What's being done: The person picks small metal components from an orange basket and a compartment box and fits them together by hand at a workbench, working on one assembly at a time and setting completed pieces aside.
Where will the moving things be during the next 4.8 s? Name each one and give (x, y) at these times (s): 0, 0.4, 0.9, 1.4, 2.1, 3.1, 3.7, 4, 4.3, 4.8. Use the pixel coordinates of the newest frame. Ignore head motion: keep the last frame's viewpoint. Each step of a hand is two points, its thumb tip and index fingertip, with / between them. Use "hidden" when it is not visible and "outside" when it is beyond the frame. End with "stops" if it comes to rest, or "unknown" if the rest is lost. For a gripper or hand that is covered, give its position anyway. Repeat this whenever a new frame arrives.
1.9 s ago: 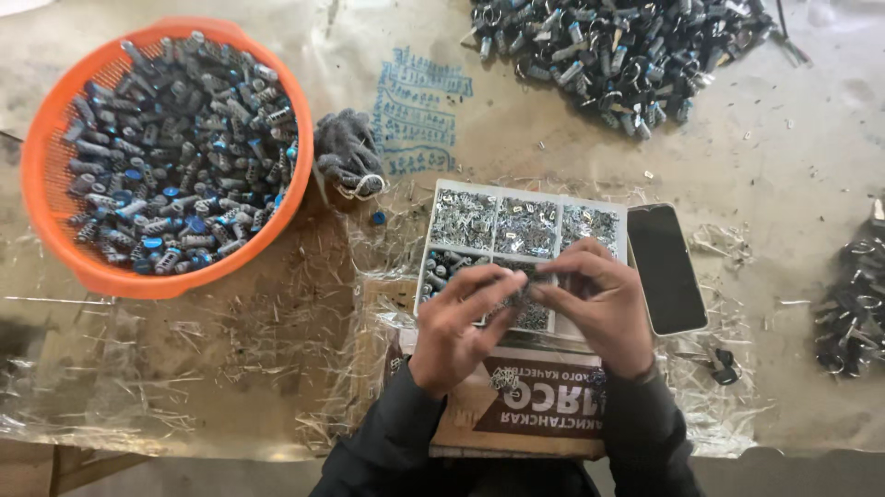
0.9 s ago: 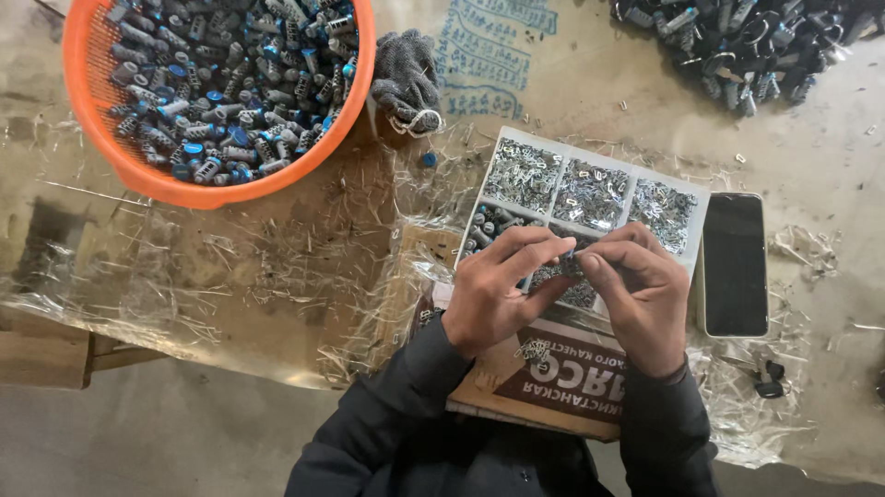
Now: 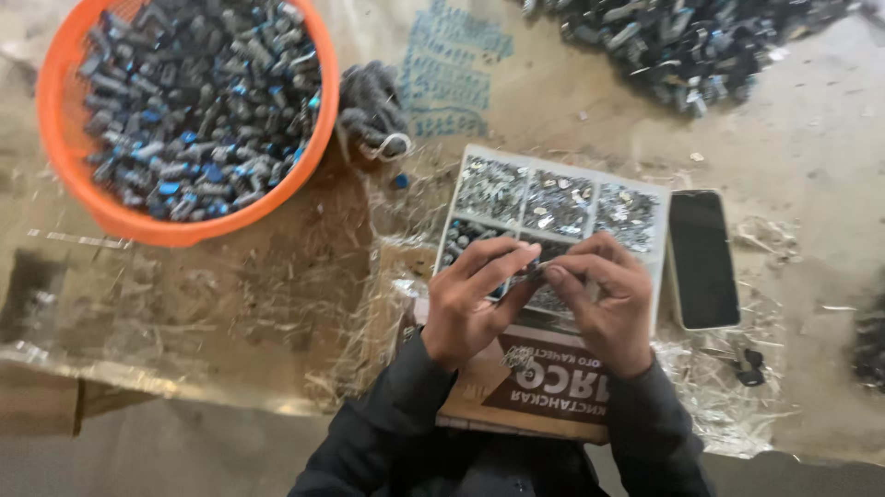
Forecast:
grey lock cylinder with blue cap: (535, 268) (535, 269) (539, 276) (537, 276) (538, 287) (541, 274) (552, 269) hidden hidden hidden
left hand: (531, 282)/(533, 250) (530, 284)/(533, 250) (528, 288)/(542, 260) (534, 288)/(537, 256) (536, 300)/(543, 273) (541, 289)/(540, 256) (546, 289)/(550, 254) (569, 267)/(578, 234) (576, 258)/(580, 233) (555, 265)/(559, 230)
right hand: (550, 274)/(554, 267) (550, 283)/(549, 267) (548, 285)/(548, 271) (554, 285)/(551, 275) (545, 299)/(548, 285) (554, 276)/(559, 266) (565, 272)/(571, 263) (578, 245)/(575, 231) (594, 225)/(594, 223) (575, 245)/(577, 243)

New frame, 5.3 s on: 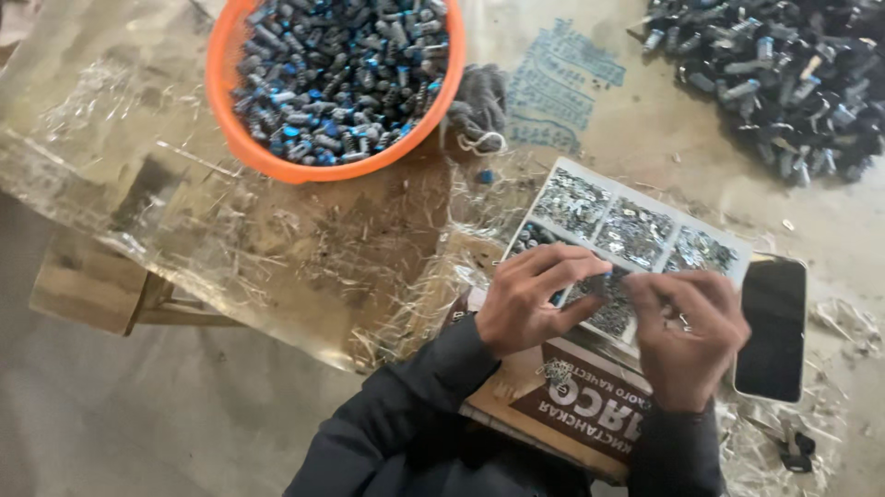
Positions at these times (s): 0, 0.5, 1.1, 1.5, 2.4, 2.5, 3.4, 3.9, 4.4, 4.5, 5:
grey lock cylinder with blue cap: (599, 283) (603, 292) (605, 292) (595, 286) (597, 285) (597, 288) (604, 364) (476, 353) (559, 440) (574, 457) (592, 474)
left hand: (603, 300)/(606, 265) (591, 299)/(610, 275) (598, 306)/(608, 275) (594, 300)/(597, 266) (597, 301)/(595, 269) (590, 303)/(593, 270) (589, 373)/(612, 346) (495, 382)/(466, 323) (558, 463)/(561, 417) (570, 483)/(578, 437) (582, 495)/(598, 452)
right hand: (632, 279)/(641, 277) (613, 296)/(618, 284) (605, 295)/(613, 283) (609, 297)/(612, 289) (622, 294)/(620, 294) (623, 287)/(624, 284) (624, 391)/(630, 357) (589, 474)/(627, 461) (572, 478)/(573, 464) (571, 487)/(583, 484) (602, 476)/(624, 476)

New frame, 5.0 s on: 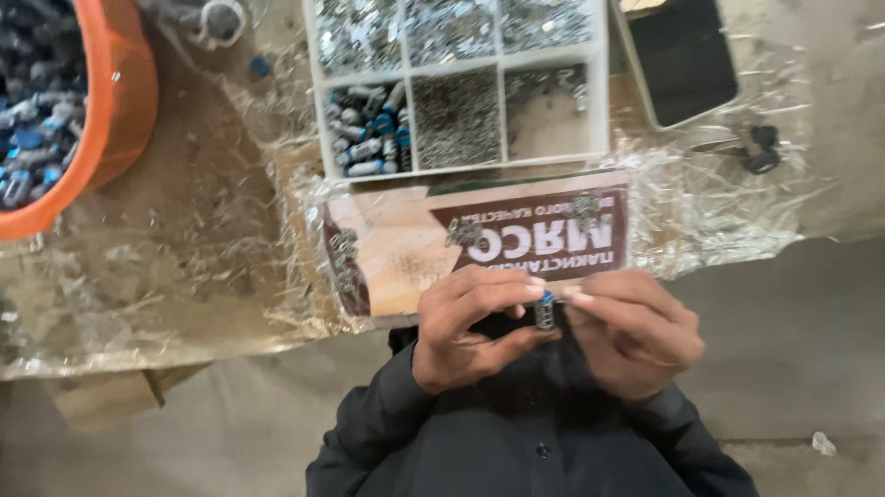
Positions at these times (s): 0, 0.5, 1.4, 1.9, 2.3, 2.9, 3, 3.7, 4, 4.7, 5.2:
grey lock cylinder with blue cap: (545, 311) (550, 313) (452, 290) (519, 303) (532, 305) (544, 311) (535, 311) (531, 303) (537, 304) (533, 303) (439, 284)
left hand: (548, 332)/(537, 289) (549, 333)/(541, 290) (460, 309)/(433, 273) (521, 323)/(505, 285) (532, 326)/(520, 282) (537, 327)/(529, 286) (535, 334)/(525, 289) (534, 323)/(522, 286) (534, 323)/(525, 285) (530, 320)/(524, 288) (455, 304)/(421, 266)
right hand: (567, 299)/(582, 290) (570, 297)/(577, 297) (503, 308)/(506, 257) (561, 300)/(574, 288) (553, 299)/(565, 294) (559, 314)/(556, 287) (569, 307)/(582, 280) (565, 337)/(566, 325) (551, 307)/(565, 307) (546, 311)/(555, 278) (516, 284)/(522, 257)

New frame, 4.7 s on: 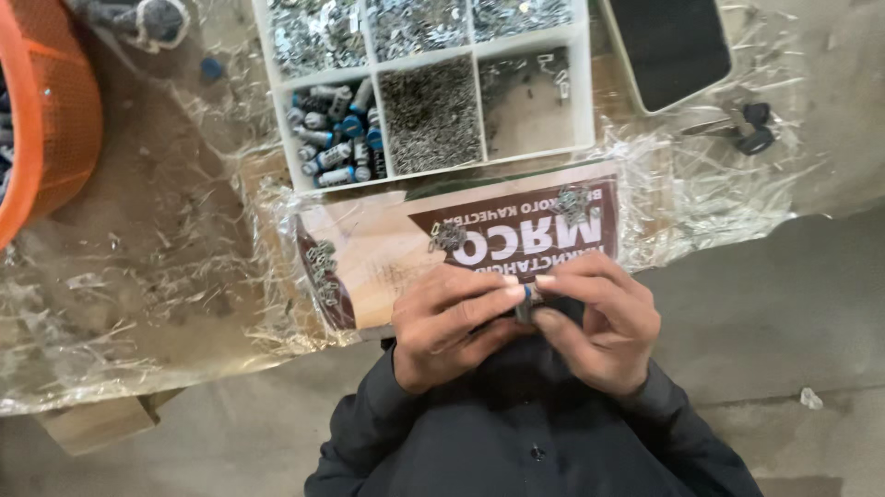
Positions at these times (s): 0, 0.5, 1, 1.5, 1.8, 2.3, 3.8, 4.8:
grey lock cylinder with blue cap: (526, 304) (426, 293) (454, 299) (484, 299) (506, 306) (511, 295) (517, 300) (505, 291)
left hand: (523, 321)/(514, 291) (445, 311)/(405, 277) (470, 318)/(435, 281) (497, 321)/(467, 282) (511, 324)/(489, 291) (510, 316)/(494, 283) (516, 317)/(498, 283) (514, 310)/(491, 278)
right hand: (539, 309)/(547, 276) (507, 282)/(511, 255) (508, 310)/(507, 272) (543, 309)/(544, 305) (540, 303)/(549, 301) (537, 299)/(559, 264) (531, 305)/(538, 298) (584, 267)/(607, 245)

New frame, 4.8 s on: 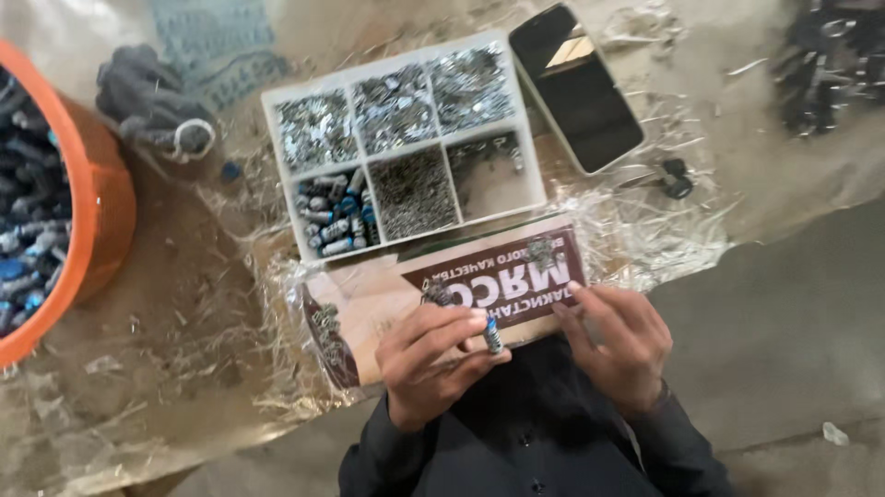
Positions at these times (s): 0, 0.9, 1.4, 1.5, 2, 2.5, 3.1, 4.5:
grey lock cylinder with blue cap: (492, 334) (511, 340) (531, 342) (532, 343) (529, 344) (502, 336) (520, 310) hidden
pair of black-headed keys: (672, 178) (672, 178) (672, 178) (672, 178) (672, 178) (672, 178) (625, 281) hidden
left hand: (503, 352)/(479, 322) (517, 355)/(497, 324) (533, 362)/(515, 329) (531, 362)/(516, 328) (529, 359)/(513, 328) (489, 340)/(499, 320) (517, 320)/(518, 300) (448, 325)/(413, 295)
right hand: (562, 308)/(578, 286) (567, 340)/(567, 315) (543, 351)/(549, 340) (544, 348)/(549, 336) (552, 356)/(546, 322) (640, 227)/(671, 211) (616, 286)/(622, 261) (550, 149)/(542, 109)

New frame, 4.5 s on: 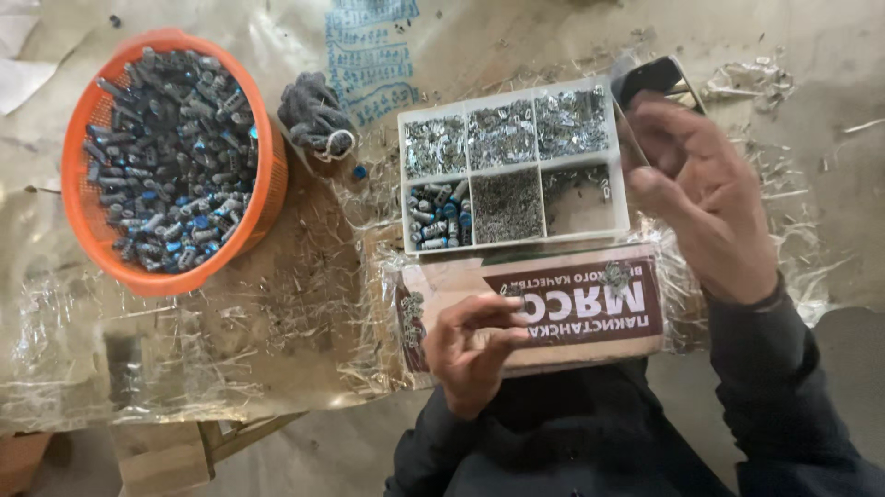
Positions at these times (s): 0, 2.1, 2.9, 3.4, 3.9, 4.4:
grey lock cylinder with blue cap: hidden hidden (579, 252) (559, 222) (535, 217) (490, 196)
left hand: (519, 331)/(491, 297) (456, 243)/(460, 225) (562, 268)/(564, 235) (553, 244)/(543, 211) (534, 229)/(519, 196) (494, 212)/(489, 166)
right hand: (641, 181)/(637, 145) (756, 243)/(779, 224) (625, 259)/(647, 211) (579, 219)/(572, 208) (547, 227)/(552, 205) (513, 196)/(516, 176)

